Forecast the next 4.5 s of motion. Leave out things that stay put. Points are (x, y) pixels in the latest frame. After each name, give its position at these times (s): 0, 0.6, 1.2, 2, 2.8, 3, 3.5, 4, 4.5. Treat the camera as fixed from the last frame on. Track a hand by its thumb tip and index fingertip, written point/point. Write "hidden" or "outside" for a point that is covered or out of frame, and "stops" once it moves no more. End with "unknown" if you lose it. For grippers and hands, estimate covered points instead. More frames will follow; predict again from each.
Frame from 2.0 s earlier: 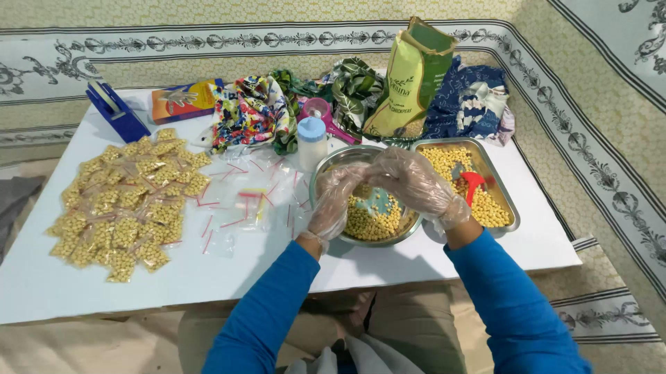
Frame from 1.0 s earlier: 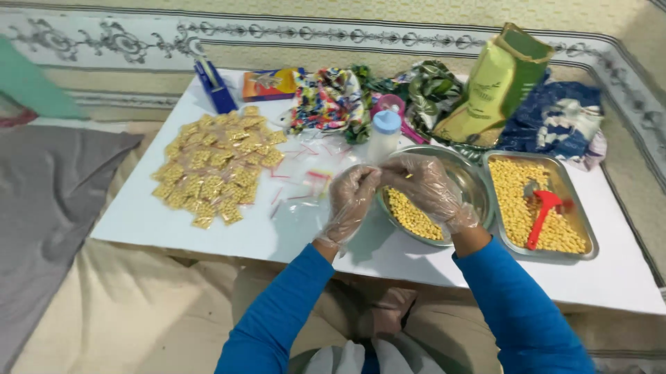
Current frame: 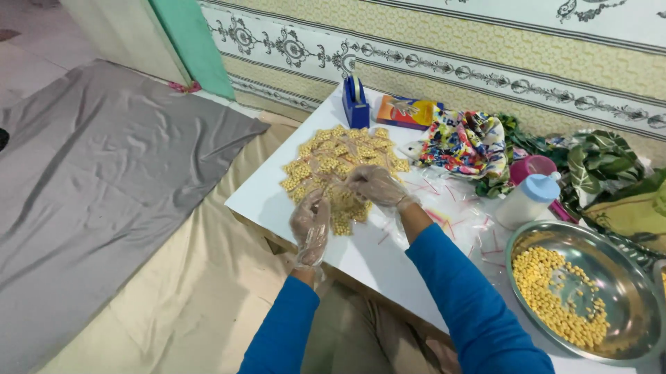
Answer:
small clear zip bag of chickpeas: (341, 195) (354, 183) hidden hidden hidden hidden hidden hidden hidden
small clear zip bag: hidden hidden (422, 226) (411, 233) (504, 224) (555, 231) (633, 250) (617, 247) (605, 248)
left hand: (323, 201)/(321, 192) (351, 202)/(345, 177) (425, 250)/(424, 213) (406, 234)/(409, 196) (524, 249)/(526, 221) (594, 238)/(585, 221) outside (638, 273)/(630, 242) (639, 281)/(637, 249)
right hand: (349, 185)/(347, 185) (356, 168)/(359, 152) (429, 218)/(427, 204) (405, 229)/(406, 223) (507, 226)/(513, 215) (571, 231)/(585, 224) (624, 242)/(623, 230) (614, 247)/(605, 236) (603, 249)/(598, 241)

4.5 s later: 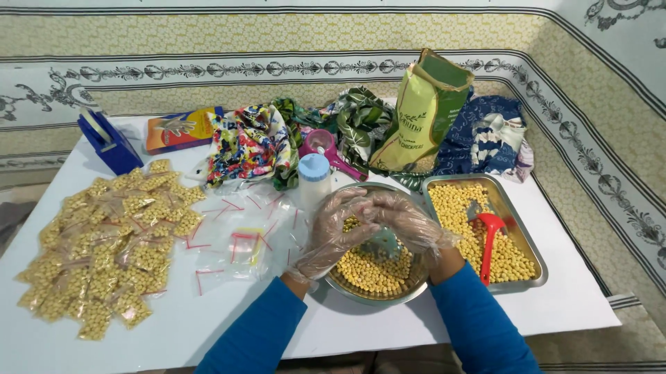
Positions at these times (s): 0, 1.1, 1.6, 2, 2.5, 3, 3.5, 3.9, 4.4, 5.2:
small clear zip bag: (359, 212) (357, 212) (355, 208) (356, 216) (347, 215) (338, 219) (355, 224) stops
left hand: (386, 232)/(376, 203) (370, 229)/(367, 195) (370, 226)/(358, 192) (364, 219)/(354, 201) (360, 216)/(346, 197) (355, 219)/(347, 194) (373, 230)/(362, 202) (389, 234)/(378, 204) (371, 227)/(362, 203) (375, 230)/(366, 205)
right hand: (361, 211)/(355, 205) (364, 211)/(370, 198) (359, 208)/(362, 203) (348, 221)/(349, 212) (359, 204)/(361, 199) (346, 277)/(344, 253) (379, 220)/(373, 218) (368, 222)/(355, 214) (371, 243)/(370, 227) (387, 217)/(377, 214)

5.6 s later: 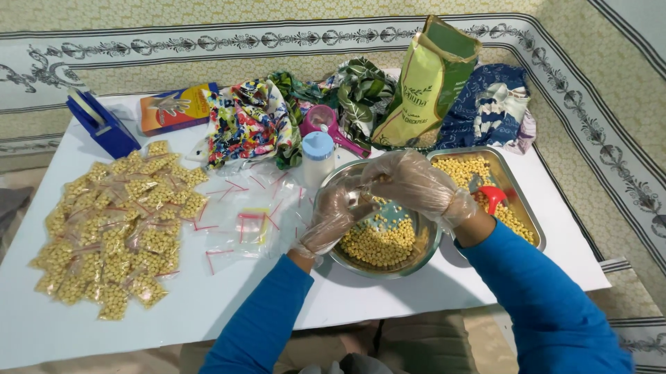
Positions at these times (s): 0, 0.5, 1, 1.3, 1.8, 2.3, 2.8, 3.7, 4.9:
left hand: (392, 203)/(380, 175) (376, 198)/(369, 175) (382, 206)/(376, 179) (396, 207)/(386, 177) (372, 205)/(370, 176) (377, 200)/(371, 186) (370, 194)/(366, 185) (377, 202)/(372, 188) (383, 202)/(370, 176)
right hand: (373, 188)/(360, 180) (378, 222)/(376, 206) (392, 198)/(385, 195) (367, 190)/(364, 177) (362, 189)/(364, 183) (368, 192)/(363, 188) (352, 188)/(354, 177) (376, 218)/(375, 216) (373, 188)/(373, 181)

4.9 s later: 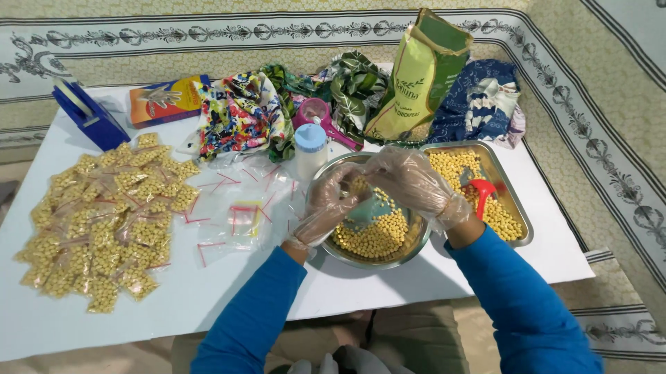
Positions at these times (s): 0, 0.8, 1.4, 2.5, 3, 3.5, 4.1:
small clear zip bag: (357, 187) (344, 213) (222, 271) (111, 264) hidden hidden hidden
left hand: (373, 192)/(361, 166) (342, 200)/(341, 195) (212, 260)/(213, 259) (95, 264)/(66, 241) (158, 234)/(141, 218) (221, 201)/(209, 177) (220, 198)/(192, 179)
right hand: (364, 178)/(364, 171) (342, 207)/(340, 185) (222, 252)/(220, 248) (95, 238)/(106, 232) (205, 194)/(195, 181) (227, 187)/(223, 173) (205, 177)/(202, 167)

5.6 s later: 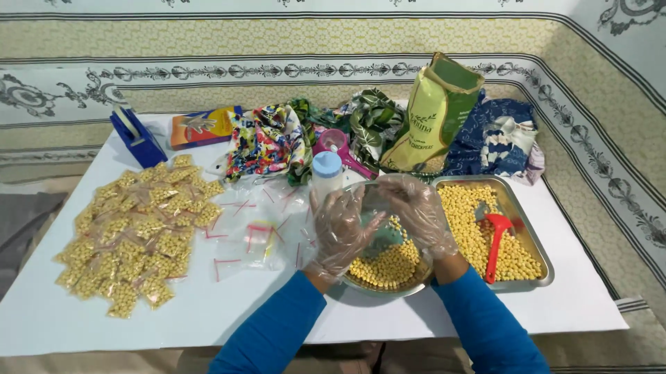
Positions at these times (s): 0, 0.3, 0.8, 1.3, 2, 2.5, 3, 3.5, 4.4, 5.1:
left hand: (385, 214)/(362, 187) (373, 223)/(355, 186) (379, 217)/(368, 182) (379, 218)/(367, 189) (378, 214)/(360, 183) (378, 212)/(360, 177) (370, 203)/(354, 213) (372, 204)/(365, 217) (367, 203)/(363, 212) (369, 214)/(366, 222)
right hand: (381, 192)/(377, 178) (363, 197)/(363, 179) (366, 196)/(367, 173) (369, 203)/(367, 179) (373, 202)/(371, 197) (373, 198)/(375, 190) (367, 205)/(369, 193) (365, 209)/(368, 196) (364, 210)/(370, 188) (359, 212)/(360, 191)

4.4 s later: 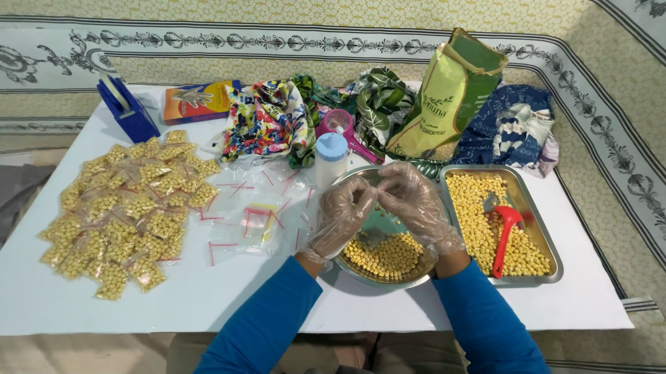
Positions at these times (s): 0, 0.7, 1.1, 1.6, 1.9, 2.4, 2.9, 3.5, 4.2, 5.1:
small clear zip bag: (374, 191) (372, 195) (374, 198) (376, 197) (377, 198) (372, 202) (369, 202) (360, 198) (366, 201) (366, 200)
left hand: (375, 188)/(370, 197) (377, 200)/(373, 209) (381, 206)/(368, 201) (385, 224)/(384, 192) (388, 226)/(383, 189) (377, 223)/(375, 199) (382, 213)/(376, 192) (386, 203)/(375, 177) (399, 211)/(388, 180) (392, 206)/(383, 179)
right hand: (372, 196)/(379, 172) (366, 197)/(368, 175) (372, 191)/(368, 180) (382, 209)/(379, 179) (376, 215)/(369, 179) (372, 209)/(370, 172) (373, 204)/(371, 167) (392, 242)/(394, 221) (407, 207)/(398, 202) (376, 267)/(373, 223)

